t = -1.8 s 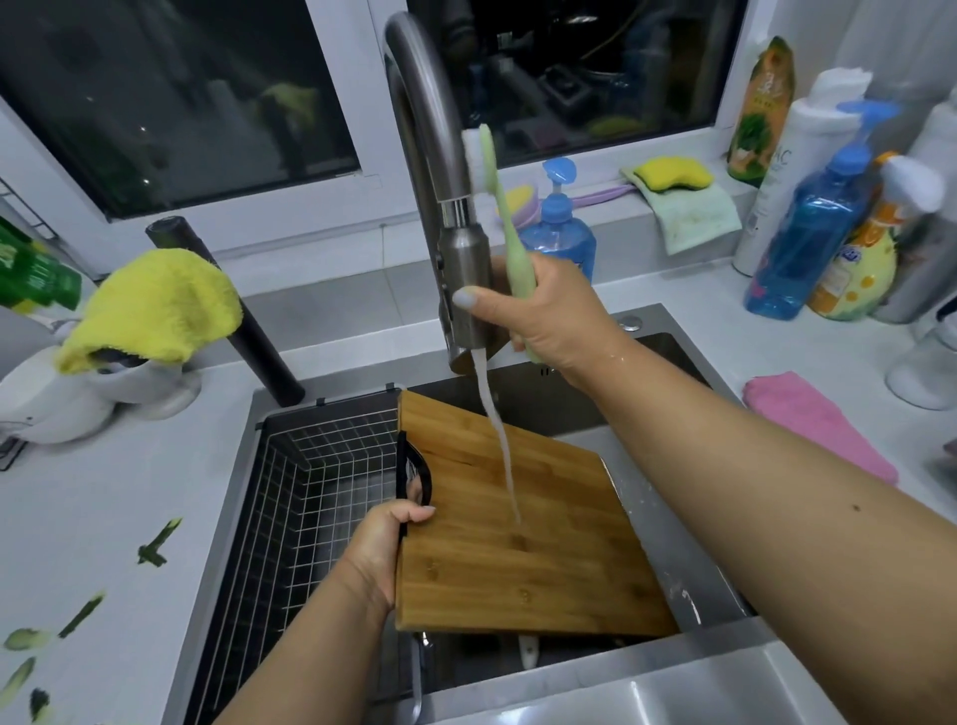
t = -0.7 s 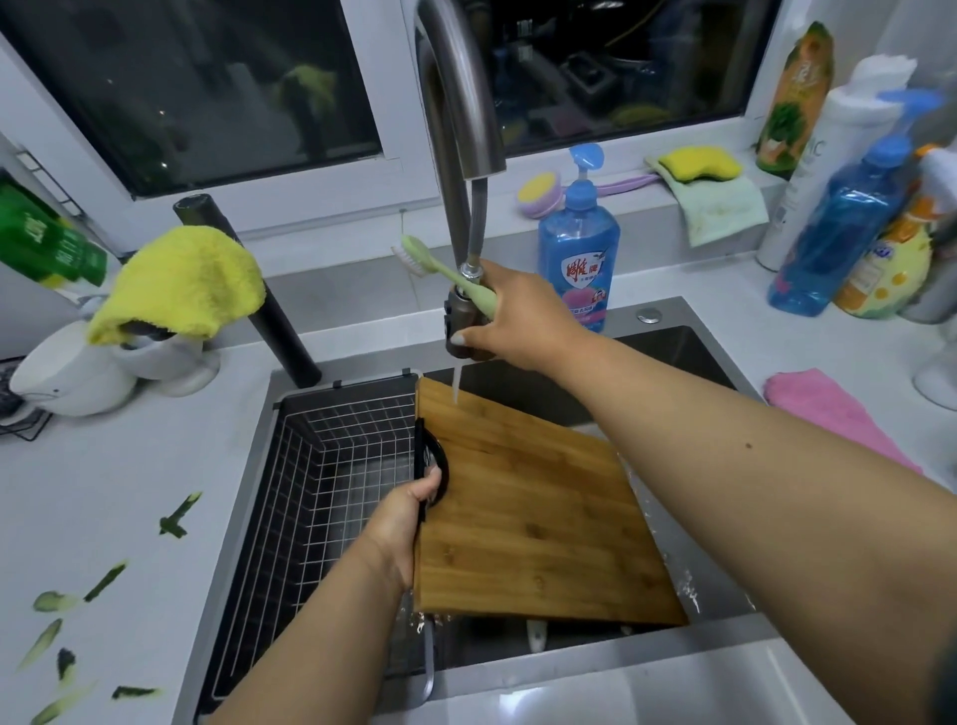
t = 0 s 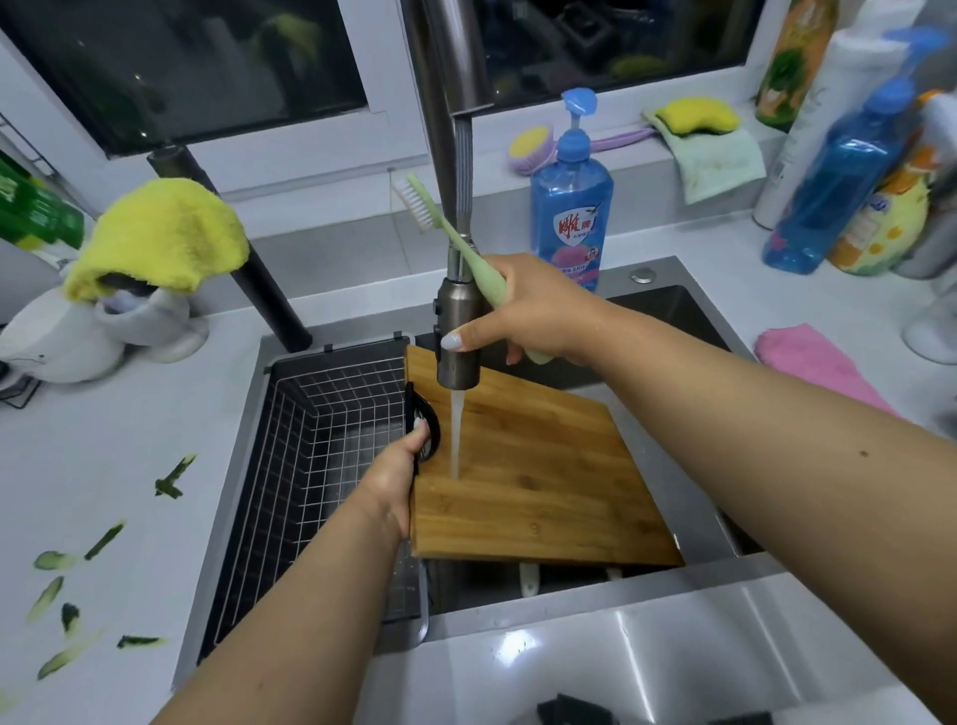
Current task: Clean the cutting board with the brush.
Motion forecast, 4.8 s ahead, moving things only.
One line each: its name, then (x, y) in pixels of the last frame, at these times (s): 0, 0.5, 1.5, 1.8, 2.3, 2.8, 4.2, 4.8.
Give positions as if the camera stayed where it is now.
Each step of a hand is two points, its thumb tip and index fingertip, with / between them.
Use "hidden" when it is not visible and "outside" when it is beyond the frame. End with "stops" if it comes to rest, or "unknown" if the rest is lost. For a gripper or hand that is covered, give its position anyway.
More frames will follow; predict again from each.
bamboo cutting board with black handle: (526, 471) (529, 472) (528, 472) (526, 470) (528, 472) (524, 472) (533, 468) (523, 452)
light green toothbrush: (471, 262) (463, 266) (469, 253) (479, 239) (461, 236) (444, 238) (552, 233) (571, 165)
metal pull-out faucet spray head: (458, 332) (468, 340) (475, 314) (498, 294) (474, 290) (435, 296) (526, 291) (490, 204)
left hand: (430, 421)/(466, 444) (432, 421)/(465, 442) (430, 425)/(465, 444) (432, 423)/(465, 445) (431, 423)/(464, 444) (431, 424)/(466, 444) (450, 424)/(470, 442) (422, 403)/(457, 422)
right hand: (439, 339)/(454, 302) (451, 342)/(453, 282) (462, 326)/(464, 261) (482, 305)/(492, 261) (455, 301)/(468, 252) (421, 302)/(441, 251) (510, 306)/(530, 250) (487, 192)/(502, 161)

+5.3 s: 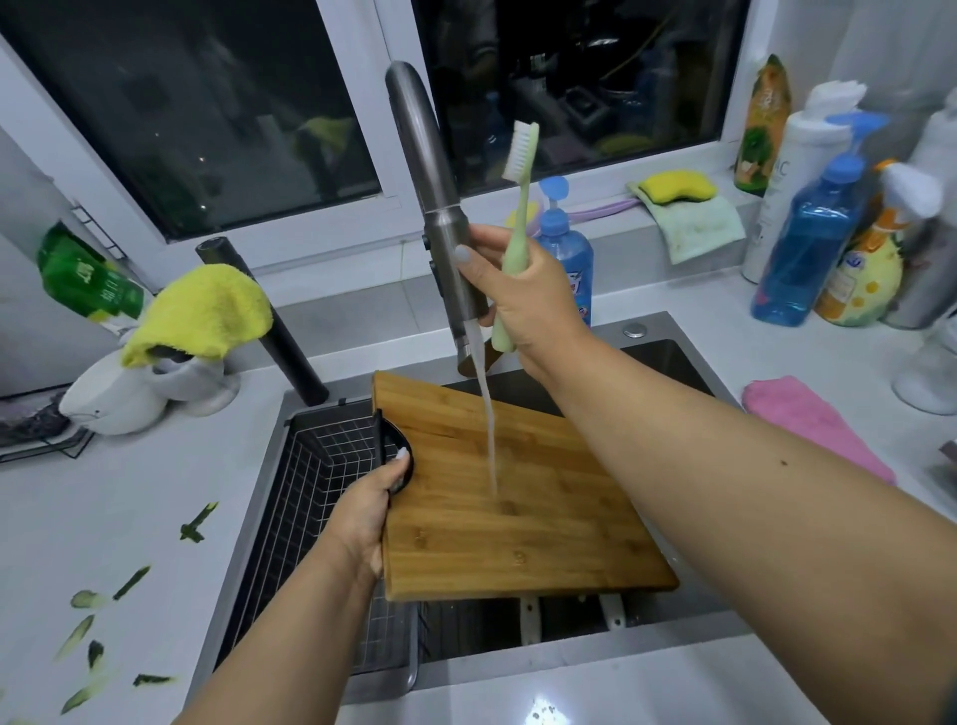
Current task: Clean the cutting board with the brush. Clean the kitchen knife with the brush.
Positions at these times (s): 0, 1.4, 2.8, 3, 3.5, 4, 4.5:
bamboo cutting board with black handle: (505, 501) (455, 494) (336, 503) (352, 510) (353, 518) (349, 522) (255, 547)
light green toothbrush: (517, 239) (594, 477) (388, 487) (380, 508) (370, 519) (378, 504) (525, 476)
left hand: (412, 451)/(445, 473) (333, 453)/(366, 467) (64, 512)/(95, 523) (98, 507)/(145, 512) (140, 509)/(149, 528) (202, 482)/(164, 460) (470, 455)/(479, 462)
right hand: (456, 246)/(462, 231) (576, 480)/(597, 490) (363, 493)/(394, 506) (349, 509)/(382, 524) (340, 517)/(372, 534) (350, 499)/(368, 509) (520, 461)/(513, 476)

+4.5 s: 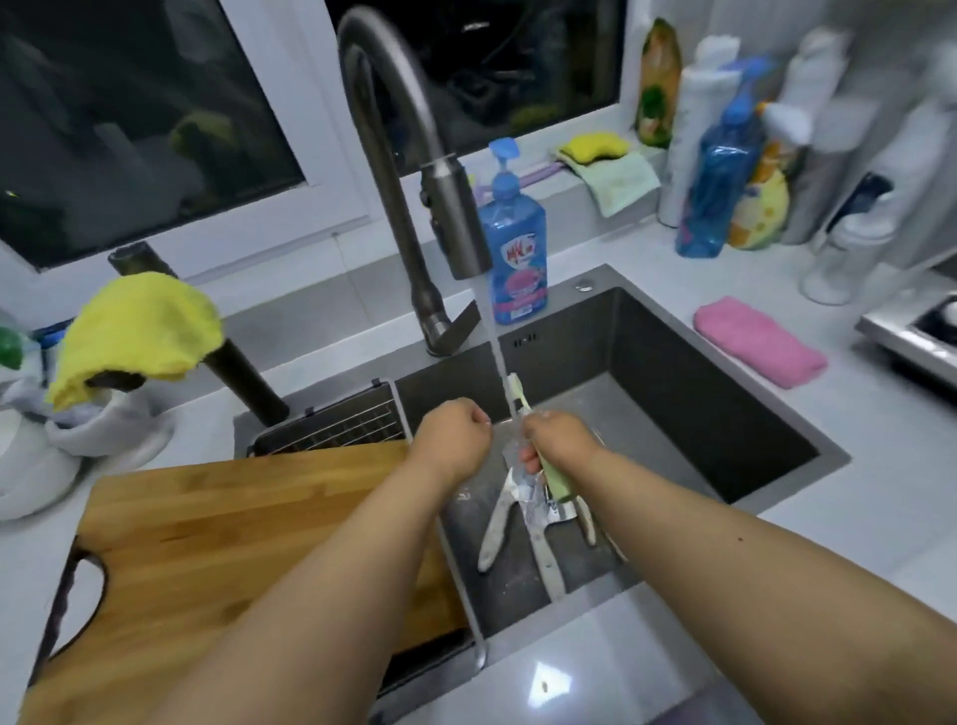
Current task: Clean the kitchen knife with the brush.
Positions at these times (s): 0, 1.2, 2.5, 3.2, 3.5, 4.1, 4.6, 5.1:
light green toothbrush: (534, 433) (639, 440) (579, 440) (554, 453) (554, 446) (562, 461) (592, 420) (568, 453)
small rounded cleaver with white handle: hidden (592, 475) (532, 464) (527, 463) (530, 460) (517, 459) (530, 468) (550, 461)
left hand: (482, 424)/(490, 429) (625, 516)/(617, 513) (530, 504)/(519, 496) (524, 510)/(514, 504) (526, 507)/(515, 501) (519, 507)/(508, 503) (534, 496)/(542, 510) (546, 482)/(568, 493)
right hand: (524, 421)/(523, 437) (633, 443)/(631, 445) (591, 452)/(575, 451) (569, 450)/(560, 455) (574, 448)/(550, 444) (588, 467)/(561, 469) (604, 430)/(582, 419) (586, 461)/(558, 445)

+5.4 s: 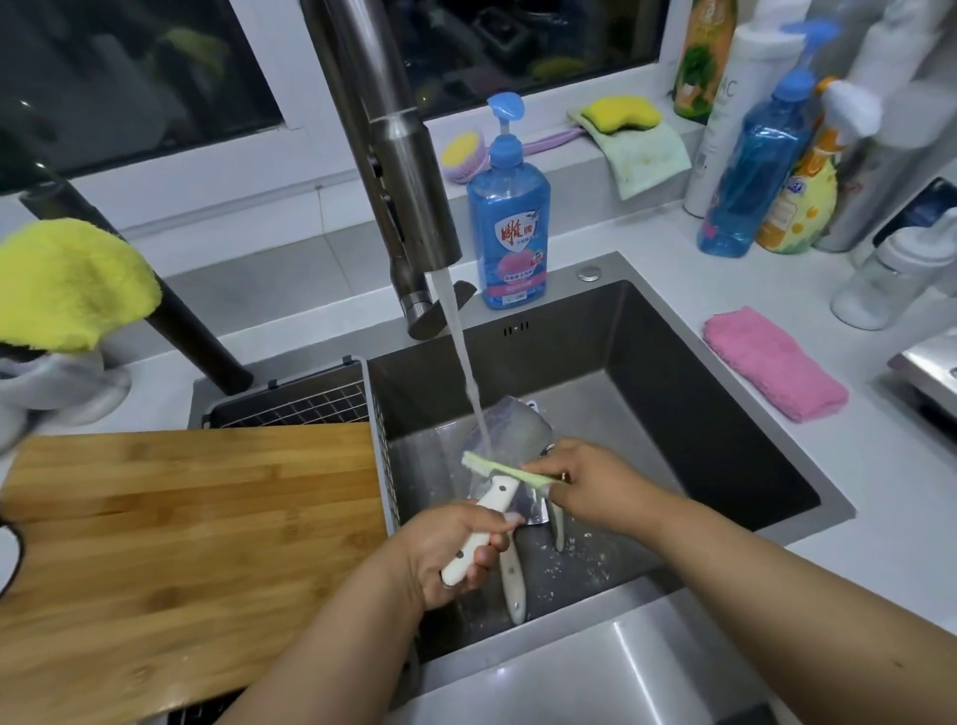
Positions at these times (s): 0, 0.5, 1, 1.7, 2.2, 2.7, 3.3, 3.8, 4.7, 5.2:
light green toothbrush: (522, 475) (559, 440) (552, 454) (551, 474) (569, 444) (566, 452) (546, 458) (570, 451) (565, 456) (526, 458)
small rounded cleaver with white handle: (504, 475) (512, 480) (507, 482) (510, 474) (514, 475) (510, 482) (510, 484) (499, 477) (494, 466) (489, 461)
left hand: (517, 526)/(522, 520) (518, 534)/(516, 513) (512, 548)/(506, 529) (506, 543)/(505, 523) (511, 541)/(510, 522) (501, 542)/(503, 533) (500, 547)/(502, 524) (492, 536)/(490, 506) (490, 495)/(493, 483) (478, 492)/(485, 480)
right hand: (542, 484)/(515, 465) (572, 454)/(554, 433) (573, 467)/(551, 450) (577, 486)/(552, 472) (588, 459)/(563, 440) (587, 464)/(562, 449) (568, 468)/(544, 453) (587, 464)/(564, 449) (579, 471)/(559, 451) (543, 467)/(522, 451)

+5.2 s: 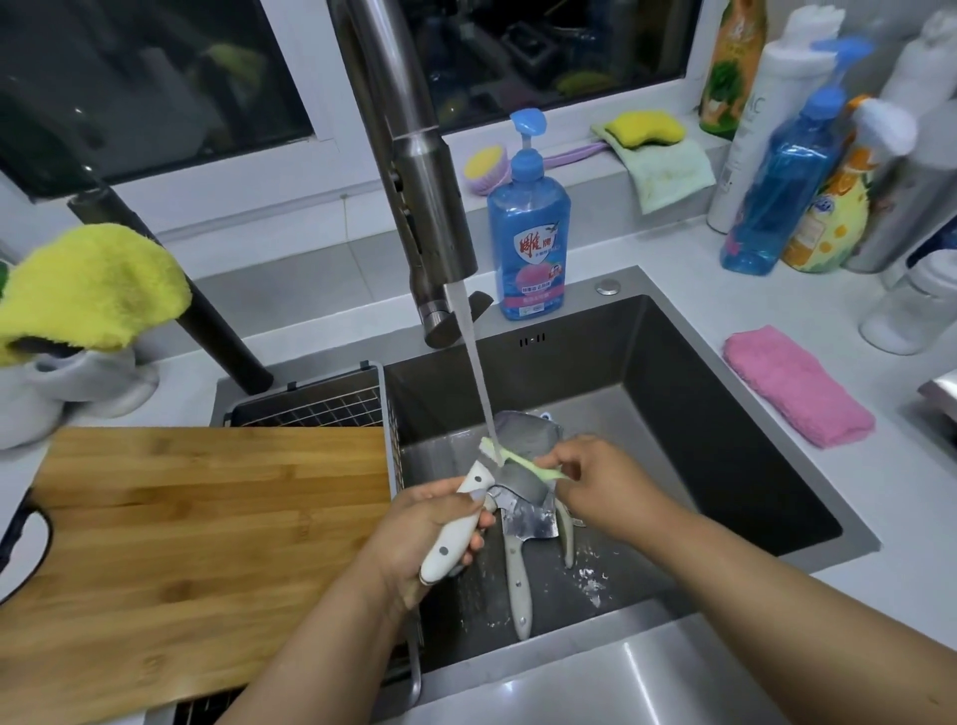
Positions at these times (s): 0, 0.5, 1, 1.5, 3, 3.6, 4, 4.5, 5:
light green toothbrush: (535, 469) (520, 460) (542, 464) (530, 482) (583, 468) (601, 466) (599, 465) (593, 475) (594, 473)
small rounded cleaver with white handle: (498, 471) (482, 472) (446, 476) (281, 489) (364, 523) stops
large rectangular cleaver with white handle: (523, 523) (523, 523) (523, 523) (523, 523) (523, 523) (523, 511) (524, 508) (518, 508) (534, 485)
left hand: (485, 502)/(493, 490) (470, 503)/(481, 489) (442, 512)/(451, 487) (282, 526)/(267, 503) (499, 494)/(501, 503) (533, 541)/(498, 522) (537, 542)/(510, 547) (505, 543)/(505, 540) (514, 529)/(497, 513)
right hand: (553, 480)/(532, 463) (539, 470)/(519, 453) (560, 481)/(543, 459) (546, 501)/(530, 475) (596, 485)/(582, 460) (609, 483)/(596, 462) (607, 479)/(594, 458) (605, 494)/(587, 477) (606, 487)/(588, 470)

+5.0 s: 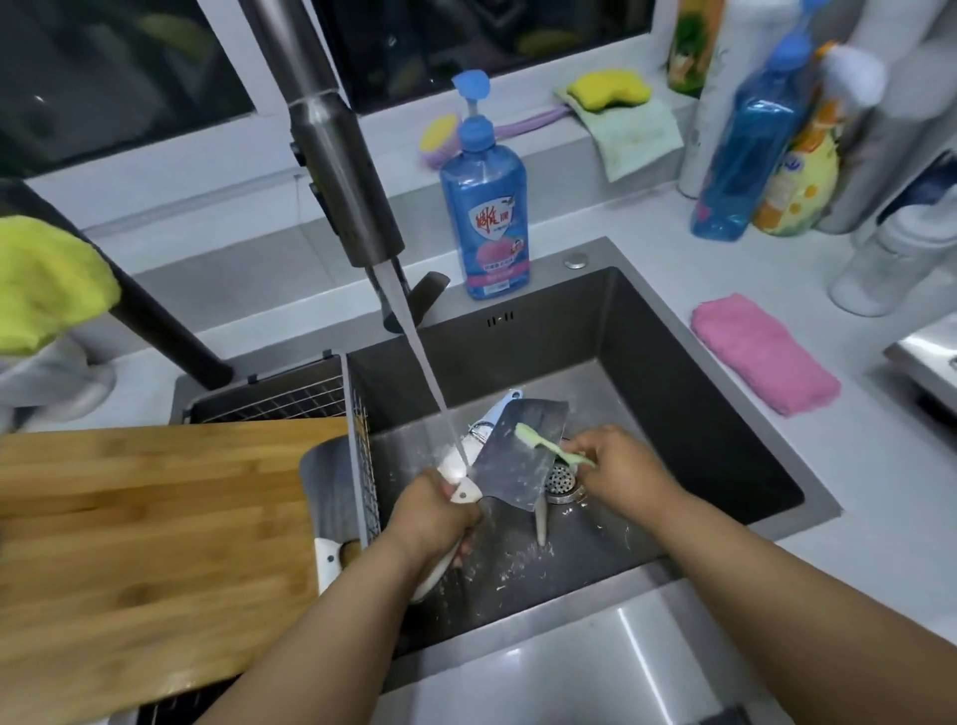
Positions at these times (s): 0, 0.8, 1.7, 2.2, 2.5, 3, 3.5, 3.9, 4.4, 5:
light green toothbrush: (562, 453) (552, 418) (571, 438) (541, 461) (531, 455) (583, 419) (570, 443) (522, 490) (532, 488) (553, 456)
large rectangular cleaver with white handle: (501, 468) (495, 464) (490, 480) (499, 471) (501, 471) (500, 469) (480, 471) (480, 471) (481, 474) (481, 466)
left hand: (481, 514)/(464, 498) (468, 502)/(445, 490) (487, 518)/(495, 532) (513, 540)/(501, 528) (506, 547)/(495, 538) (499, 556)/(485, 551) (483, 549)/(473, 546) (480, 551)/(474, 546) (475, 555)/(469, 553) (468, 558)/(460, 516)
right hand: (574, 467)/(556, 451) (562, 428)/(549, 415) (582, 452)/(569, 429) (550, 474)/(534, 453) (543, 467)/(522, 447) (601, 432)/(581, 415) (587, 455)/(569, 439) (539, 499)/(518, 480) (552, 498)/(529, 480) (573, 472)/(550, 452)

